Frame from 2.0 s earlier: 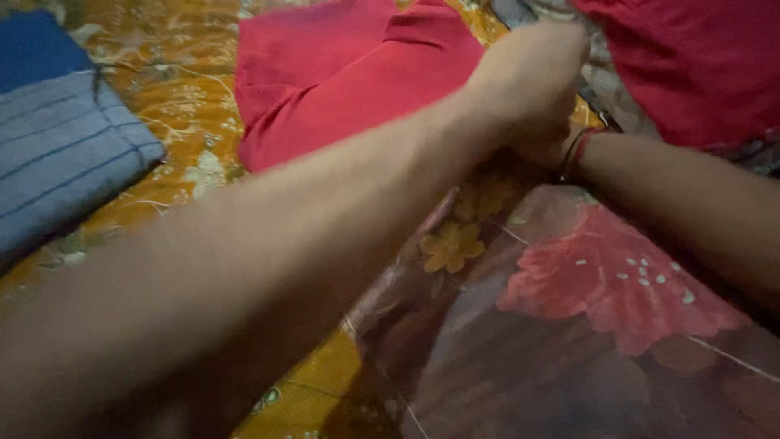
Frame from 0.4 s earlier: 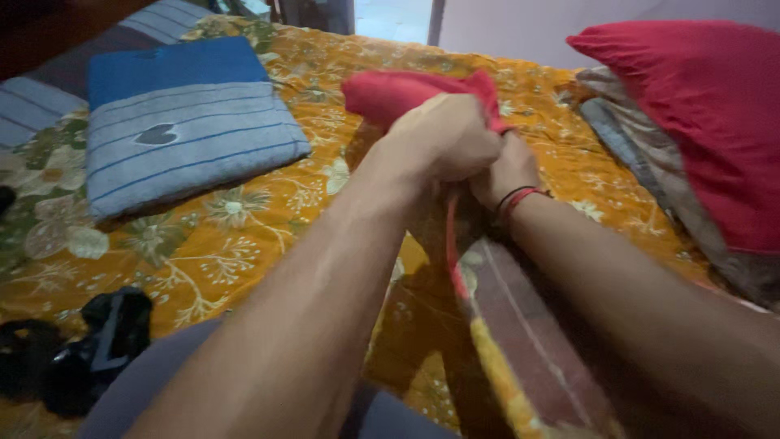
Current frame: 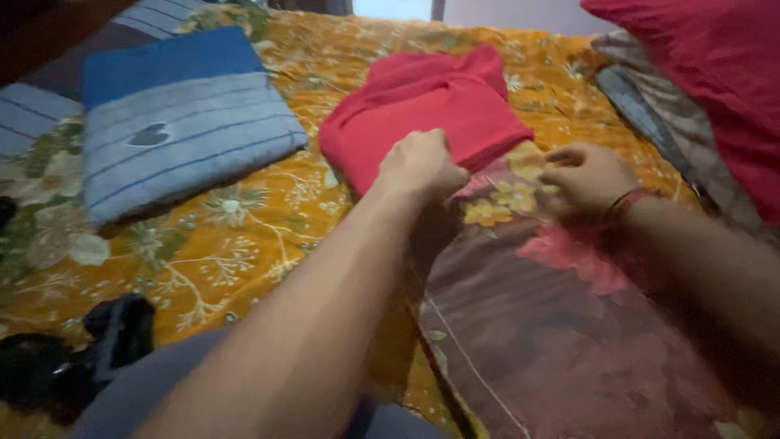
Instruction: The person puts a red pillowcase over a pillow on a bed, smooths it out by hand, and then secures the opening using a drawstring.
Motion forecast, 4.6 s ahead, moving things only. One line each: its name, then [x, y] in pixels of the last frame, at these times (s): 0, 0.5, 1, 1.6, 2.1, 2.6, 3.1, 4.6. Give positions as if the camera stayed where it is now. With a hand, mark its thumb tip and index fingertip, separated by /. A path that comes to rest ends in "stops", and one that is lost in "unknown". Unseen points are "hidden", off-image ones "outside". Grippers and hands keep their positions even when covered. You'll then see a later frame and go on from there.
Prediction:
red pillowcase: [420, 112] [425, 89] [440, 105] [465, 109] [496, 113] [494, 116] [483, 113] [449, 116]
brown floral pillow: [567, 317] [597, 290] [619, 301] [641, 312] [604, 326] [624, 289] [599, 277] [617, 286]
left hand: [459, 176]/[436, 160] [535, 108]/[526, 97] [577, 107]/[569, 112] [571, 166]/[577, 137] [640, 165]/[644, 174] [443, 196]/[410, 173] [403, 181]/[398, 179] [571, 134]/[562, 121]
right hand: [534, 193]/[529, 176] [532, 150]/[514, 126] [553, 164]/[530, 145] [574, 180]/[583, 130] [571, 167]/[575, 152] [504, 245]/[497, 200] [432, 254]/[447, 186] [588, 170]/[575, 168]

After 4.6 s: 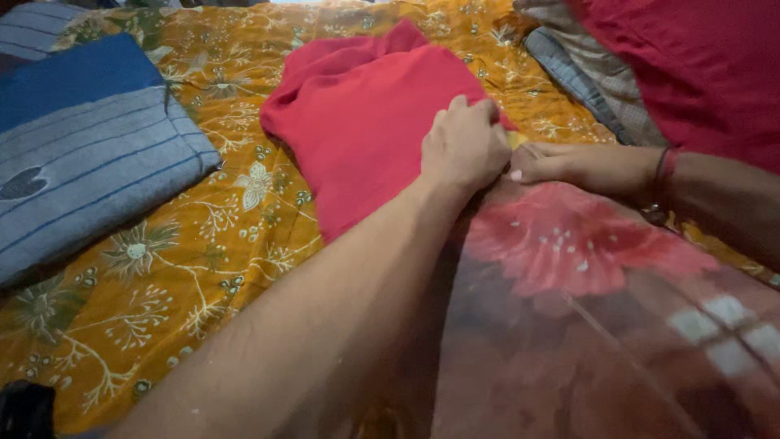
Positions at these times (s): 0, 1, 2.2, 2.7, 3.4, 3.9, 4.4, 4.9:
red pillowcase: [366, 122] [390, 120] [418, 118] [406, 133] [392, 127] [346, 104] [382, 144] [390, 125]
brown floral pillow: [573, 293] [562, 305] [539, 324] [555, 325] [535, 294] [474, 318] [505, 300] [540, 304]
left hand: [503, 129]/[493, 114] [523, 124]/[512, 102] [411, 223]/[387, 200] [315, 235]/[308, 232] [339, 214]/[334, 208] [393, 183]/[388, 185] [371, 253]/[361, 238] [509, 176]/[506, 160]
right hand: [528, 167]/[517, 162] [578, 158]/[539, 140] [538, 219]/[556, 222] [338, 347]/[348, 251] [360, 281]/[390, 213] [381, 181]/[399, 171] [345, 305]/[338, 262] [553, 189]/[534, 207]

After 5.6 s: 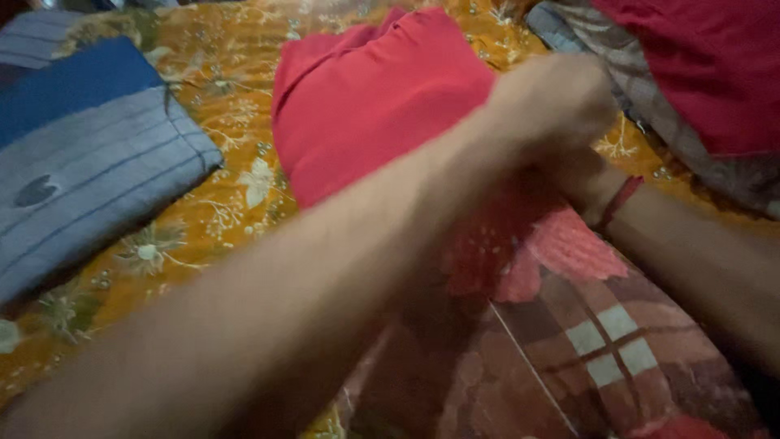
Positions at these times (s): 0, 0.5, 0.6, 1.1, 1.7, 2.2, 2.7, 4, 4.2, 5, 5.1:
red pillowcase: [378, 104] [409, 112] [409, 124] [406, 134] [394, 113] [380, 121] [373, 108] [393, 80] [403, 83] [419, 117] [420, 123]
brown floral pillow: [524, 311] [513, 317] [494, 342] [521, 349] [497, 289] [468, 317] [454, 307] [517, 291] [521, 293] [479, 302] [478, 313]
left hand: [590, 103]/[585, 106] [428, 216]/[405, 187] [390, 226]/[350, 192] [324, 242]/[318, 225] [326, 178]/[325, 193] [336, 182]/[339, 148] [355, 198]/[377, 187] [559, 80]/[548, 78] [601, 112]/[595, 107] [350, 210]/[344, 191] [324, 214]/[320, 199]
right hand: [516, 151]/[490, 141] [564, 197]/[556, 210] [559, 232]/[554, 202] [314, 392]/[321, 327] [323, 284]/[326, 199] [363, 238]/[377, 210] [344, 232]/[358, 210] [540, 162]/[539, 172] [511, 153]/[522, 169] [550, 200]/[552, 203] [550, 217]/[562, 220]

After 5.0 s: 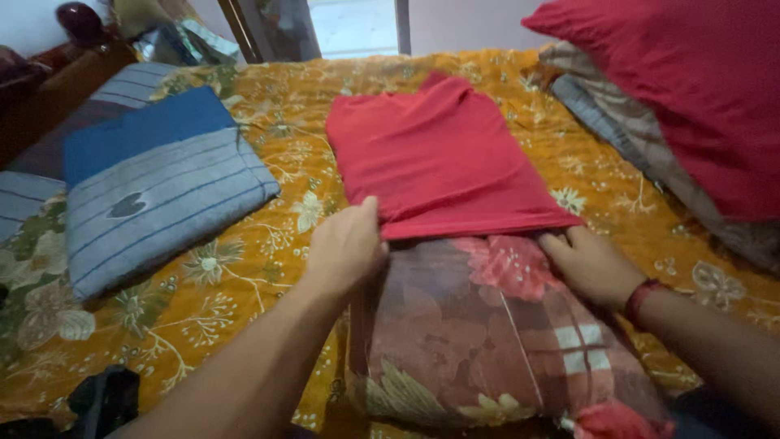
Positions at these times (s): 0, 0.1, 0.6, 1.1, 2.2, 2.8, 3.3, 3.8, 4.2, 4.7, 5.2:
red pillowcase: [436, 165] [437, 169] [442, 163] [396, 153] [409, 165] [420, 146] [435, 146] [444, 162] [422, 181] [420, 158] [401, 130]
brown floral pillow: [487, 323] [485, 329] [503, 333] [510, 275] [490, 312] [550, 298] [546, 307] [507, 319] [494, 326] [463, 279] [456, 194]
left hand: [379, 235]/[375, 221] [358, 239]/[355, 227] [359, 244]/[366, 251] [369, 223]/[360, 207] [385, 241]/[388, 224] [530, 190]/[533, 171] [625, 166]/[628, 152] [463, 259]/[455, 231] [343, 275]/[334, 269] [362, 233]/[358, 241] [397, 186]/[379, 168]
right hand: [546, 234]/[551, 238] [545, 246]/[558, 251] [390, 387]/[346, 314] [550, 279]/[511, 212] [407, 299]/[406, 271] [556, 208]/[529, 233] [536, 203]/[516, 187] [541, 238]/[529, 227] outside/[363, 369] [439, 324]/[429, 248] [424, 195]/[451, 158]

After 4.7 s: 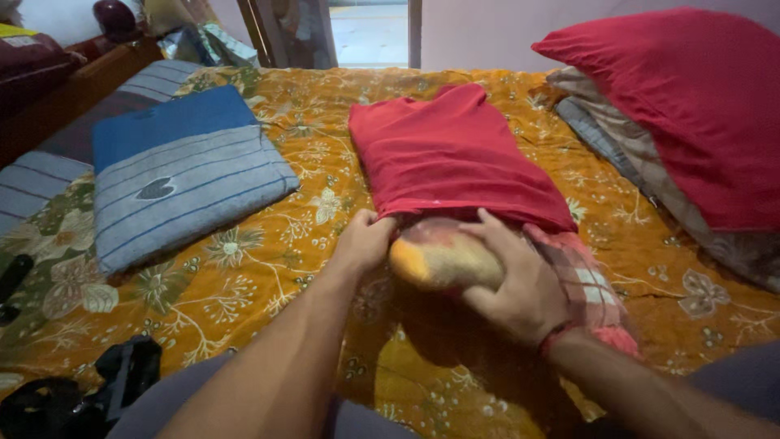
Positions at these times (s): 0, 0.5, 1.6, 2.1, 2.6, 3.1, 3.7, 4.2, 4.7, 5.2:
red pillowcase: [451, 159] [444, 129] [441, 158] [459, 168] [471, 180] [458, 176] [452, 171] [444, 163] [472, 181] [463, 172]
brown floral pillow: [487, 259] [485, 187] [531, 281] [539, 312] [491, 308] [485, 296] [501, 273] [529, 247] [558, 279] [569, 286]
left hand: [395, 220]/[388, 229] [437, 174]/[420, 161] [546, 181]/[542, 179] [607, 251]/[599, 246] [438, 278]/[435, 260] [372, 238]/[358, 241] [383, 231]/[378, 232] [399, 240]/[407, 214] [509, 264]/[499, 236] [565, 230]/[561, 210]
right hand: [468, 290]/[464, 226] [463, 181]/[486, 153] [547, 229]/[538, 205] [530, 228]/[520, 219] [557, 280]/[558, 272] [410, 354]/[412, 334] [467, 245]/[435, 249] [429, 209]/[407, 216] [603, 294]/[596, 294] [575, 249]/[571, 233]

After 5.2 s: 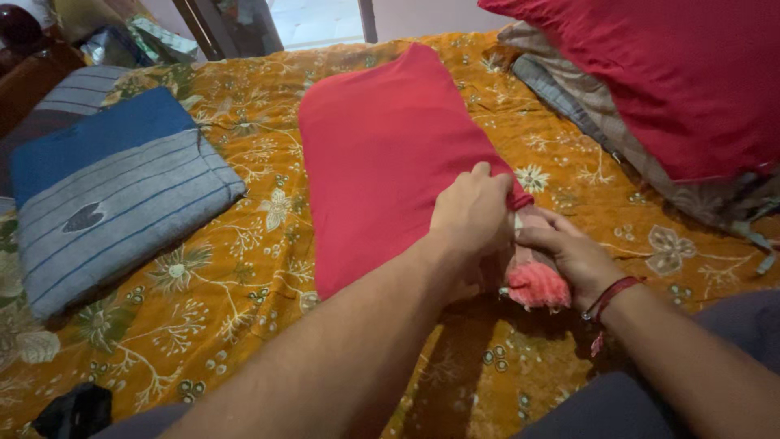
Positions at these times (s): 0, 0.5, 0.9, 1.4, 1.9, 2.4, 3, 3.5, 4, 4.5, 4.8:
red pillowcase: [392, 165] [393, 159] [407, 189] [399, 198] [403, 195] [399, 188] [367, 201] [369, 210] [399, 210] [407, 209] [415, 193]
brown floral pillow: [524, 271] [510, 277] [490, 292] [465, 309] [469, 298] [475, 267] [471, 266] hidden hidden hidden hidden
left hand: [508, 216]/[502, 193] [557, 188]/[546, 189] [599, 234]/[581, 219] [399, 328]/[365, 275] [354, 310]/[309, 281] [341, 275]/[336, 269] [324, 286]/[319, 280] [332, 325]/[330, 312] [399, 318]/[375, 253] [401, 277]/[352, 225] [528, 308]/[505, 224]
right hand: [523, 233]/[520, 214] [510, 234]/[500, 196] [513, 222]/[496, 212] [514, 280]/[492, 271] [407, 278]/[405, 275] [407, 246]/[389, 238] [384, 235]/[361, 235] [402, 233]/[385, 235] [425, 306]/[422, 315] [498, 259]/[517, 217] [587, 326]/[570, 289]

